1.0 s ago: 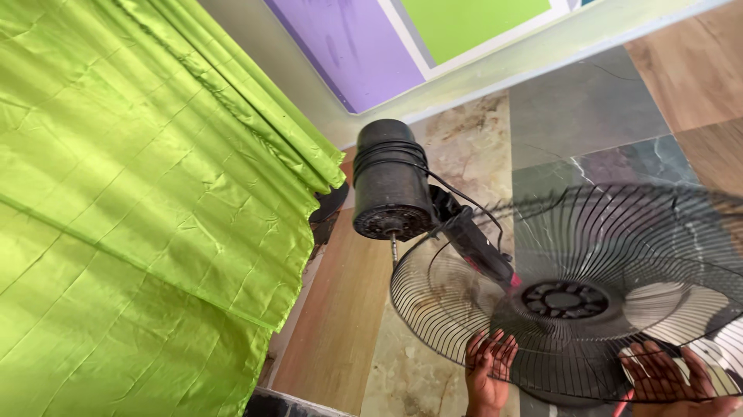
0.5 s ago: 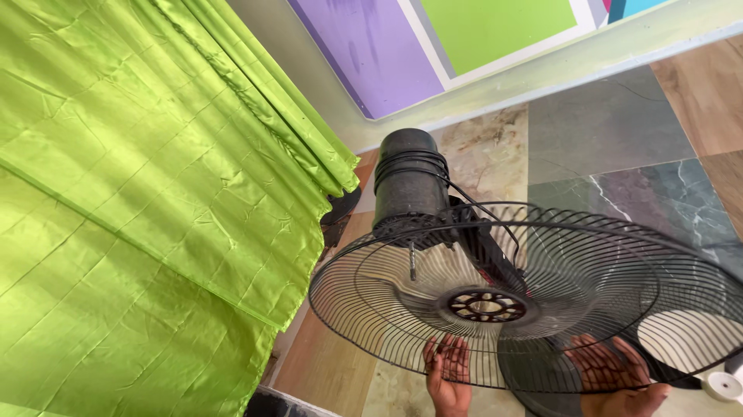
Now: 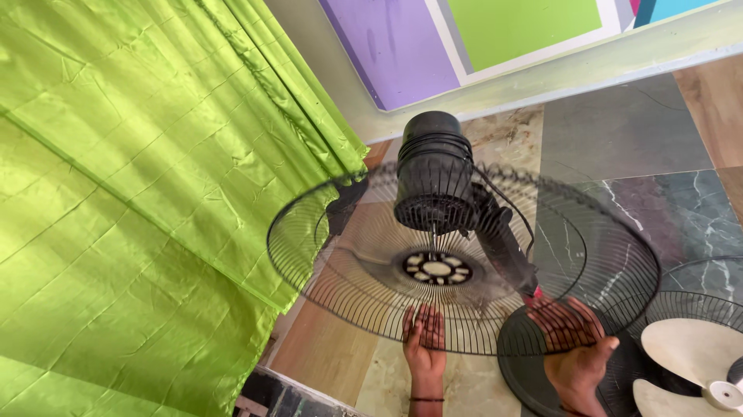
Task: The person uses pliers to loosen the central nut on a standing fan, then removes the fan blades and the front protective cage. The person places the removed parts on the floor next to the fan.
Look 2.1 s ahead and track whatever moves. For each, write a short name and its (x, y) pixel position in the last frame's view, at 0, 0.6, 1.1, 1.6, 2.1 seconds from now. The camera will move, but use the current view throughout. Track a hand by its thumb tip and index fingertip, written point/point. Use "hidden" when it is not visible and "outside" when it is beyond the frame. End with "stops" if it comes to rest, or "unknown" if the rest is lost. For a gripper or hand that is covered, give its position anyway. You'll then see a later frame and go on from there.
black wire fan cage: (447, 264) (459, 225) (461, 218) stops
left hand: (417, 323)/(410, 305) (419, 282)/(423, 274) (402, 266)/(409, 262) (410, 260)/(417, 257) (407, 260)/(414, 256)
right hand: (617, 338)/(568, 301) (613, 299)/(567, 267) (586, 281)/(545, 255) (553, 280)/(544, 247) (507, 262)/(526, 240)

